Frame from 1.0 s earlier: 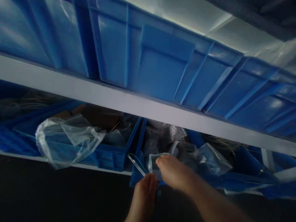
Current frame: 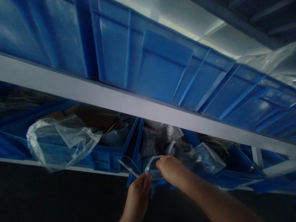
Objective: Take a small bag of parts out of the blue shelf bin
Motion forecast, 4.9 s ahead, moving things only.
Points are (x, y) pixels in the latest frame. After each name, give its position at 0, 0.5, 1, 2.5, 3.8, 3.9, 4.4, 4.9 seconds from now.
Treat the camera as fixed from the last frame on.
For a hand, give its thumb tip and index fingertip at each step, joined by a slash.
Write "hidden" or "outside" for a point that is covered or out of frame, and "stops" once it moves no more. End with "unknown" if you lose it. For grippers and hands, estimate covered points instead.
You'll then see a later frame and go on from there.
small clear zip bag of parts: (154, 168) (158, 168) (157, 164) (154, 162) (149, 162) (149, 163) (150, 163) (153, 164)
bunch of blue tool and thin wire parts: (132, 171) (133, 170) (132, 170) hidden (86, 179) (84, 180) (91, 177) (89, 177)
right hand: (161, 168)/(160, 171) (170, 159)/(166, 158) (180, 158)/(176, 158) (168, 161)/(169, 163) (157, 156)/(157, 159) (156, 157)/(157, 160) (159, 158)/(160, 162) (169, 140)/(167, 134)

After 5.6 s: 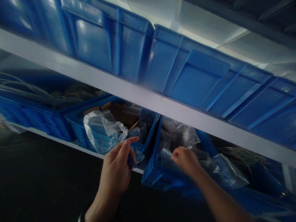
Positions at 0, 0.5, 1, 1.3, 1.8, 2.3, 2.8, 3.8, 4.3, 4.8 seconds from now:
small clear zip bag of parts: (168, 159) (168, 160) (167, 158) (166, 158) (166, 159) (167, 157) (169, 160) (173, 163) stops
bunch of blue tool and thin wire parts: (134, 159) (134, 160) (134, 159) (133, 159) (132, 160) (133, 159) (133, 159) hidden hidden (121, 155)
right hand: (173, 157)/(174, 158) (173, 158)/(174, 160) (171, 156)/(173, 157) (171, 156)/(172, 158) (172, 156)/(172, 158) (172, 156)/(173, 157) (177, 160)/(177, 161) (185, 167)/(184, 168) (188, 170)/(188, 167) (189, 165)/(187, 166)

